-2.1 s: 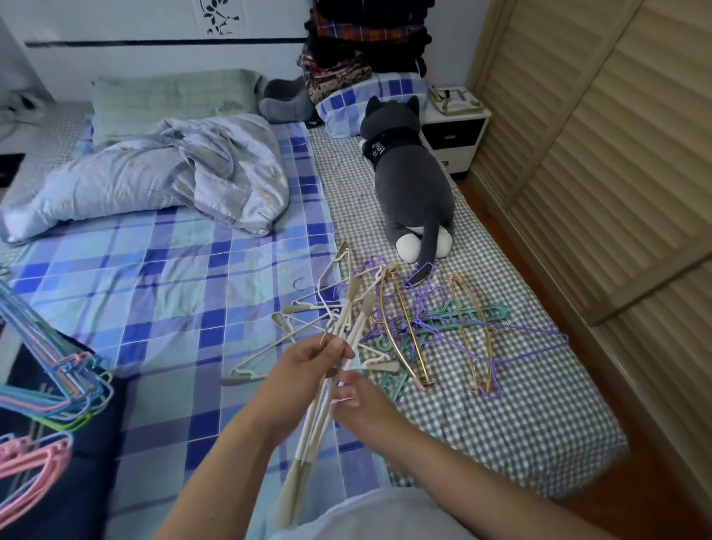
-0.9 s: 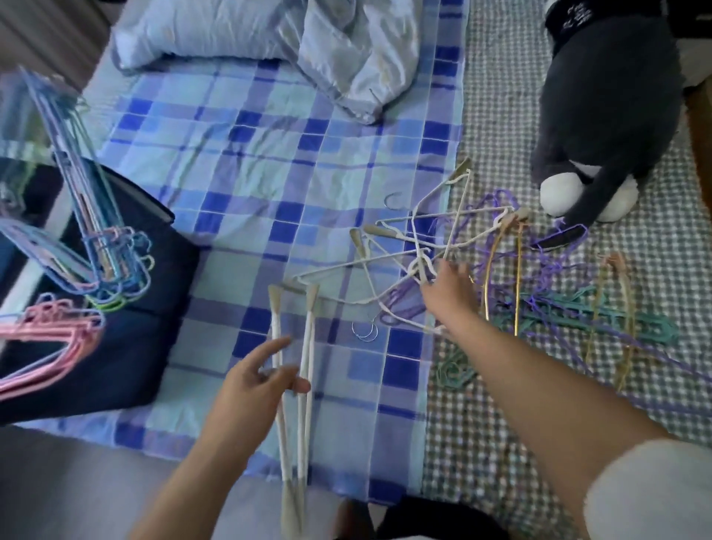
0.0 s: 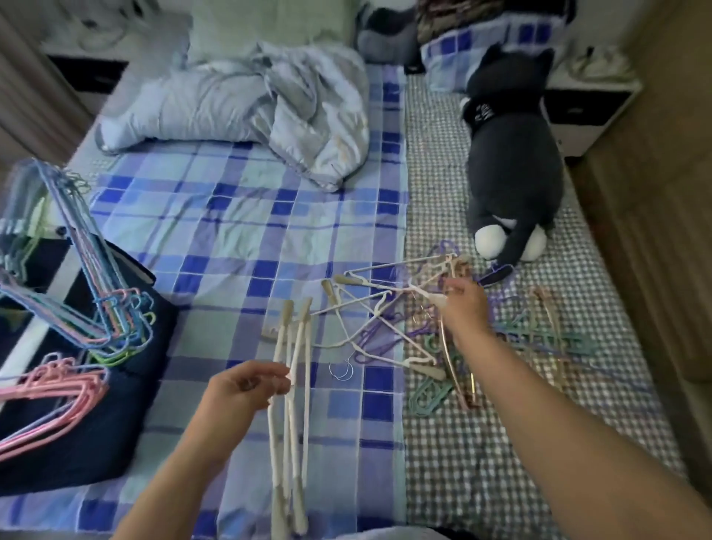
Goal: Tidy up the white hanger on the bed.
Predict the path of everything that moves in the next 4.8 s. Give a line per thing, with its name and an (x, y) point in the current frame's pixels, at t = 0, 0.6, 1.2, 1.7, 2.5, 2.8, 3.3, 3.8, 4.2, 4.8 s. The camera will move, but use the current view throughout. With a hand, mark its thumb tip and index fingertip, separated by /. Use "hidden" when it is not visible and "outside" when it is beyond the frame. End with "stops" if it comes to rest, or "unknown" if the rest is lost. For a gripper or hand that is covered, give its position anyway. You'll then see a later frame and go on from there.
bunch of white hangers: (289, 414) (325, 423) (313, 453) (337, 436) (340, 429) (320, 421) (260, 443) (226, 434) (209, 442) (238, 435)
white hanger with beige tips: (434, 296) (393, 401) (401, 415) (397, 434) (365, 435) (334, 426) hidden hidden hidden hidden
white hanger with beige tips: (328, 321) (328, 321) (328, 321) (328, 321) (328, 321) (328, 321) (328, 321) (323, 324) (289, 350) (413, 396)
left hand: (275, 391)/(288, 380) (307, 318)/(330, 330) (306, 301)/(348, 317) (342, 321)/(366, 328) (337, 330)/(352, 331) (323, 374)/(330, 379) (269, 411)/(273, 416) (224, 437)/(230, 444) (219, 418)/(224, 426) (240, 379)/(244, 376)
right hand: (447, 291)/(444, 284) (445, 488)/(426, 458) (423, 492)/(410, 457) (421, 490)/(410, 459) (391, 479)/(401, 489) (402, 509)/(397, 495) (396, 439)/(391, 442) (355, 368)/(342, 363) (337, 289)/(336, 296) (423, 308)/(448, 327)

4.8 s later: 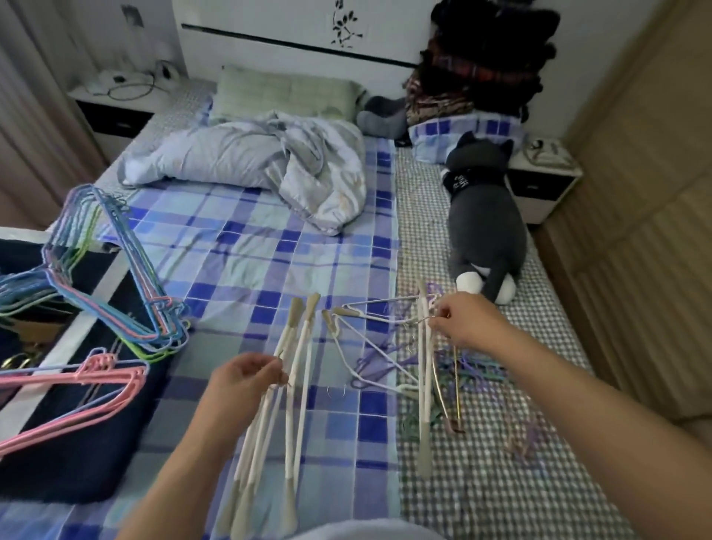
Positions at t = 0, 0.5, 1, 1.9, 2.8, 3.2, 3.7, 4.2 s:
bunch of white hangers: (276, 414) (300, 437) (333, 431) (330, 426) (293, 434) (268, 448) (316, 384) (344, 384)
white hanger with beige tips: (424, 379) (415, 386) (365, 420) (384, 440) (321, 417) hidden hidden hidden
white hanger with beige tips: (373, 359) (373, 359) (373, 359) (373, 359) (372, 356) (364, 354) (339, 367) (367, 386)
left hand: (280, 366)/(283, 364) (321, 384)/(332, 378) (366, 363)/(376, 367) (330, 362)/(342, 358) (281, 411)/(297, 406) (249, 424)/(265, 418) (309, 342)/(323, 337) (355, 319)/(360, 342)
right hand: (426, 318)/(446, 333) (441, 345)/(438, 350) (389, 317)/(398, 344) (362, 370)/(368, 391) (414, 404)/(407, 389) (413, 391)/(405, 379) (374, 443)/(361, 433) (392, 403)/(388, 396)

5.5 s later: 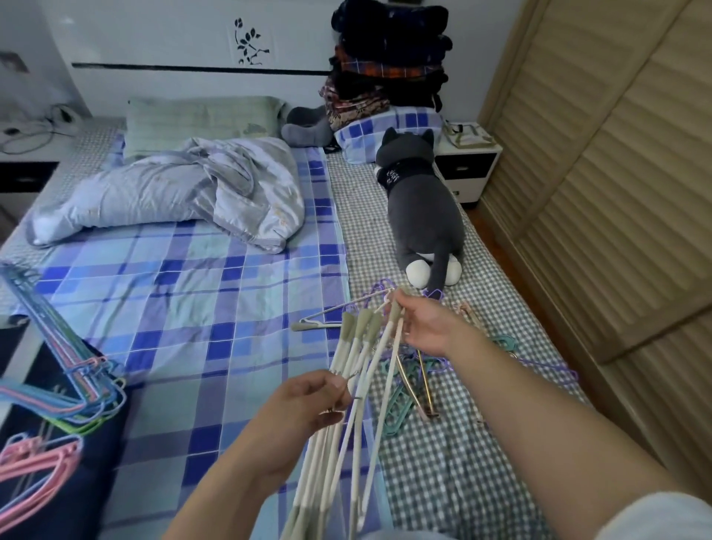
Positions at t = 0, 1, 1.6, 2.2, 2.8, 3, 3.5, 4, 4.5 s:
bunch of white hangers: (332, 429) (303, 412) (295, 419) (275, 414) (285, 410) (284, 427) (261, 433) (261, 442) (300, 416)
white hanger with beige tips: (373, 412) (321, 362) (331, 370) (314, 391) (309, 428) (299, 418) hidden hidden hidden
white hanger with beige tips: (339, 315) (339, 315) (339, 315) (339, 315) (339, 315) (339, 315) (351, 305) (341, 284) (398, 388)
left hand: (346, 377)/(347, 404) (297, 327)/(311, 332) (278, 341)/(291, 350) (265, 341)/(276, 344) (283, 377)/(287, 382) (276, 399)/(278, 406) (250, 431)/(256, 436) (241, 434)/(245, 428) (282, 390)/(285, 374)
right hand: (393, 293)/(385, 302) (352, 448)/(346, 464) (349, 466)/(375, 477) (350, 465)/(367, 466) (351, 503)/(372, 511) (371, 449)/(379, 465) (380, 331)/(379, 334) (387, 311)/(383, 313) (392, 337)/(387, 333)

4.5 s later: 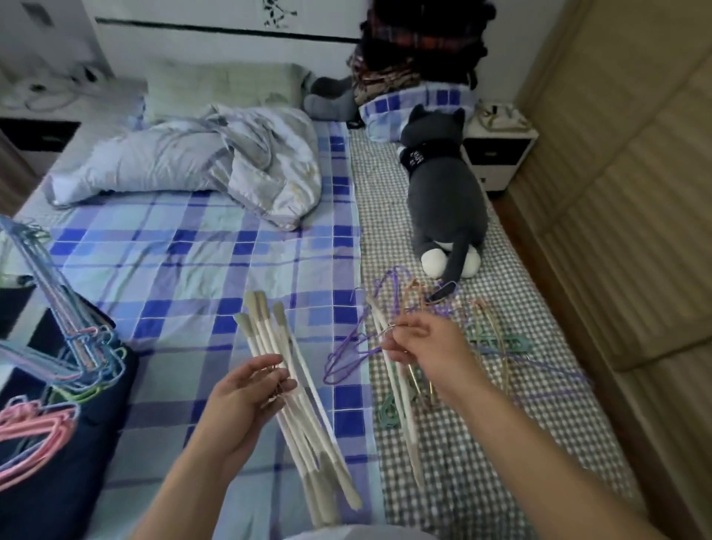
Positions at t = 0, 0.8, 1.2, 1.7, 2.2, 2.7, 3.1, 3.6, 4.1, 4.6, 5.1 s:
bunch of white hangers: (295, 406) (334, 417) (304, 436) (312, 417) (319, 426) (339, 430) (316, 422) (228, 440) (264, 395) (267, 400) (267, 410)
white hanger with beige tips: (398, 390) (335, 394) (336, 365) (338, 475) (351, 455) (354, 450) hidden hidden hidden hidden hidden
left hand: (278, 378)/(282, 362) (350, 352)/(359, 348) (311, 361)/(320, 350) (306, 363)/(326, 352) (315, 365)/(329, 353) (338, 377)/(351, 358) (336, 367)/(340, 352) (255, 389)/(258, 379) (231, 340)/(231, 328) (236, 345)/(237, 332) (236, 349)/(233, 339)
right hand: (397, 332)/(392, 327) (338, 324)/(346, 361) (403, 315)/(388, 347) (341, 392)/(345, 432) (383, 359)/(379, 392) (343, 391)/(338, 393) (398, 406)/(395, 424) (387, 435)/(383, 447) (319, 459)/(317, 456) (328, 458)/(327, 456) (339, 453)/(327, 444)

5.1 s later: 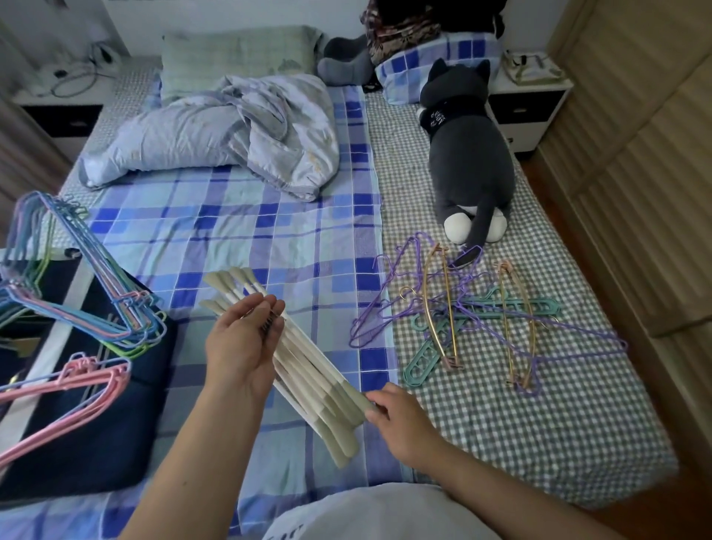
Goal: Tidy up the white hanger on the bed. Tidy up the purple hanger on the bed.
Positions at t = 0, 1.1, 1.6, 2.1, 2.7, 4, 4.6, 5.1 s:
gold metal hanger: (441, 306) (441, 306) (441, 306) (446, 298) (445, 387) (318, 339) (414, 320) (369, 328)
gold metal hanger: (516, 324) (516, 324) (516, 324) (516, 324) (523, 320) (503, 317) (454, 315) (383, 327)
left hand: (267, 306)/(263, 297) (349, 366)/(353, 366) (354, 372)/(349, 361) (391, 363)/(394, 348) (404, 383)/(401, 384) (348, 355)/(342, 366) (435, 332)/(438, 339) (379, 348)/(389, 355)
right hand: (366, 406)/(355, 398) (461, 412)/(456, 411) (469, 391)/(464, 392) (462, 350)/(471, 340) (527, 366)/(524, 378) (507, 367)/(527, 369) (459, 361)/(464, 369) (383, 384)/(379, 388)

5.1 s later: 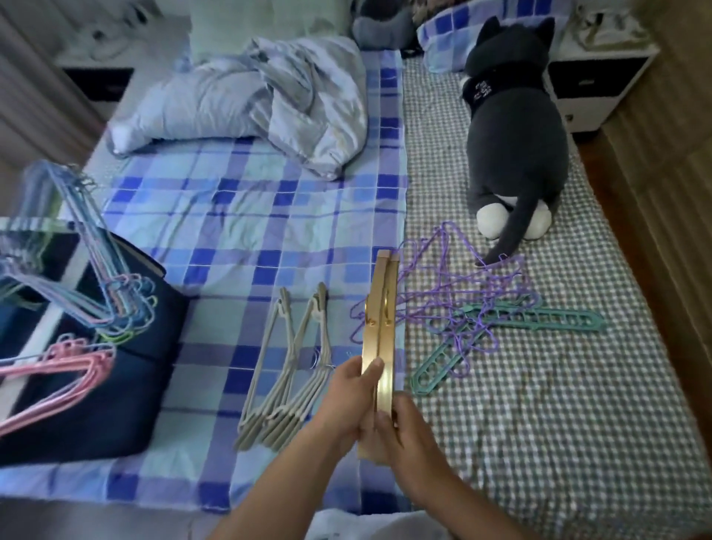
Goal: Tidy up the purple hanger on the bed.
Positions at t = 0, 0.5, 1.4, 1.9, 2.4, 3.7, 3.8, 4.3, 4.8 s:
gold metal hanger: (373, 334) (232, 357) (255, 354) (251, 362) stops
gold metal hanger: (388, 334) (244, 355) (268, 354) (267, 367) stops
purple hanger: (456, 295) (456, 295) (456, 295) (457, 298) (458, 294) (353, 361) (366, 358) (383, 372) (390, 376)
purple hanger: (462, 265) (462, 265) (462, 265) (462, 265) (462, 265) (469, 249) (527, 232) (619, 362) (608, 365)
purple hanger: (484, 317) (484, 317) (484, 317) (484, 317) (484, 317) (484, 317) (478, 315) (484, 374) (471, 423)
left hand: (378, 362)/(390, 370) (236, 394)/(238, 396) (278, 383)/(273, 367) (354, 381)/(361, 364) (387, 376)/(400, 367) (345, 329)/(356, 320) (357, 323)/(369, 315) (382, 340)/(396, 333) (392, 345)/(408, 343)
right hand: (375, 408)/(374, 408) (401, 419)/(397, 408) (457, 408)/(453, 410) (482, 339)/(463, 320) (483, 317)/(471, 312) (481, 268)/(473, 267) (539, 271)/(526, 272) (631, 359)/(600, 367) (617, 379)/(604, 357)

